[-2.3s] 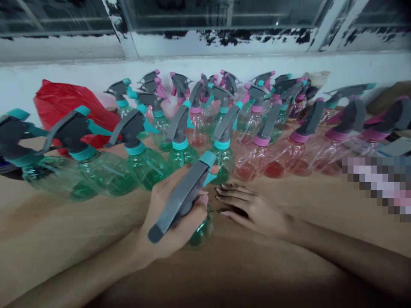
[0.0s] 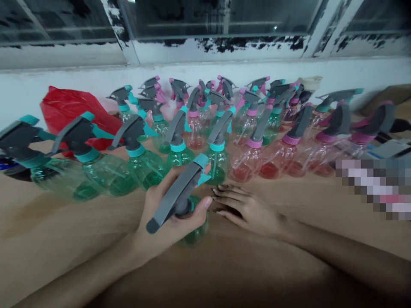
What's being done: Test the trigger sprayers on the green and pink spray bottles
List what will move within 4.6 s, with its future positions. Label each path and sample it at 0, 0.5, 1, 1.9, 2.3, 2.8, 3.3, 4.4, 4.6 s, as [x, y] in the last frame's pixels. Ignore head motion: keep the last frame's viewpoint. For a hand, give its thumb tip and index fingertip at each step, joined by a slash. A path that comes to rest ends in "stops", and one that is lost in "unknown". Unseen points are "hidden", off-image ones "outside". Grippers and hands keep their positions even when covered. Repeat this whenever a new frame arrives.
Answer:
green spray bottle with grey and teal trigger: [187, 206] [191, 214] [50, 250] [48, 183] [35, 184] [28, 181] stops
green spray bottle with grey and teal trigger: [49, 169] [49, 169] [49, 169] [41, 185] [8, 220] [7, 291] [183, 225] [188, 203] [188, 199]
left hand: [207, 198]/[201, 175] [192, 215]/[193, 197] outside [2, 179]/[3, 167] outside outside/[7, 258] [184, 254]/[178, 209] unknown
right hand: [222, 215]/[212, 200] [218, 223]/[202, 209] [84, 249]/[93, 223] [2, 186]/[20, 173] outside outside [183, 244]/[161, 194] [214, 240]/[207, 193] [217, 225]/[207, 198]

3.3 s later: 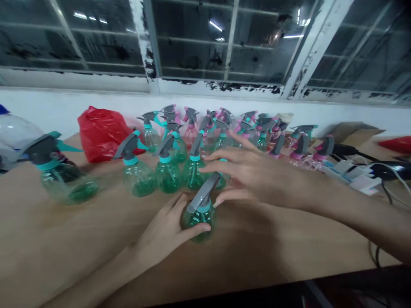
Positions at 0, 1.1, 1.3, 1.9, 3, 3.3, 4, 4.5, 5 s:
green spray bottle with grey and teal trigger: [201, 212] [206, 195] [206, 192] stops
right hand: [217, 202]/[203, 178] [223, 227]/[215, 193] [224, 216]/[215, 197] [225, 211]/[216, 198] stops

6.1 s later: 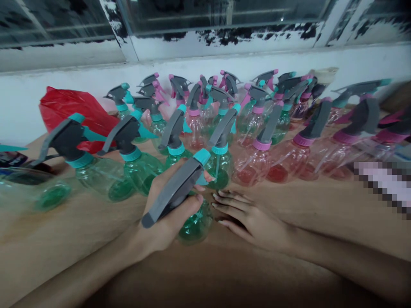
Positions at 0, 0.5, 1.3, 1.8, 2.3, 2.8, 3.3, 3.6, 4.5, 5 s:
left hand: [199, 193]/[205, 199] [201, 194]/[212, 184] [201, 191]/[205, 182] [205, 191]/[214, 171] [203, 192]/[214, 172] [202, 191]/[206, 185] [207, 192]/[217, 171] [204, 189]/[214, 170] [200, 196]/[212, 200] [200, 195]/[203, 204]

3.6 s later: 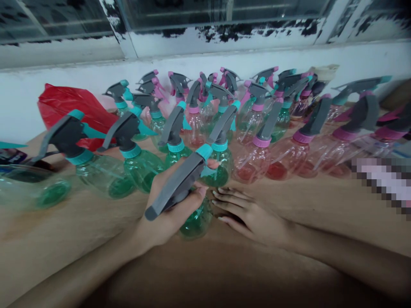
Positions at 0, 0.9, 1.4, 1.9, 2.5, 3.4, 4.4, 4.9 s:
green spray bottle with grey and teal trigger: [187, 199] [187, 200] [187, 200] [189, 200] [188, 199] [125, 234] [29, 198] [41, 186]
green spray bottle with grey and teal trigger: [92, 163] [92, 163] [92, 163] [92, 163] [92, 163] [92, 163] [92, 177] [98, 176]
left hand: [204, 185]/[213, 167] [200, 192]/[212, 196] [199, 191]/[203, 200] [203, 192]/[221, 193] [208, 189]/[213, 175] [134, 243]/[134, 217] [31, 203]/[32, 188] [42, 188]/[42, 176]
right hand: [225, 220]/[212, 204] [224, 220]/[212, 203] [224, 220]/[212, 203] [224, 220]/[212, 204] [223, 221]/[211, 205] [213, 221]/[202, 209] [69, 199]/[90, 155] [73, 192]/[94, 157]

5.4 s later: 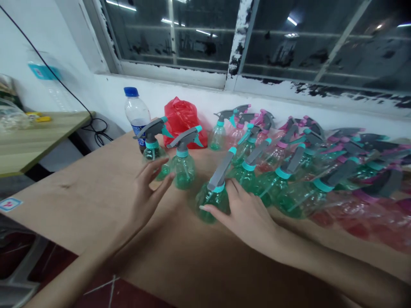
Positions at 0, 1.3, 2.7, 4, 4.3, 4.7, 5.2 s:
green spray bottle with grey and teal trigger: [215, 192] [357, 229] [367, 253] [297, 227] [301, 224] [309, 221] [307, 220]
left hand: [175, 179]/[173, 166] outside/[410, 194] outside [317, 222]/[316, 221] [322, 220]/[327, 210] [324, 218]/[344, 204] [320, 219]/[341, 204]
right hand: [206, 205]/[221, 185] outside/[296, 276] outside [309, 250]/[294, 229] stops

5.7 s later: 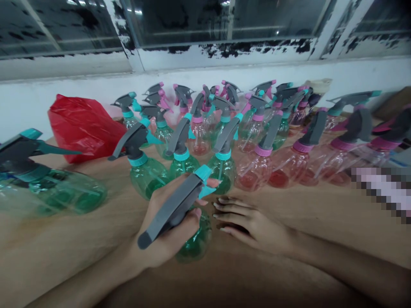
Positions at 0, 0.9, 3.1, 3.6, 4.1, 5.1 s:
left hand: [199, 213]/[216, 187] [196, 208]/[205, 203] [194, 202]/[202, 191] [196, 202]/[206, 183] [196, 201]/[206, 181] unknown

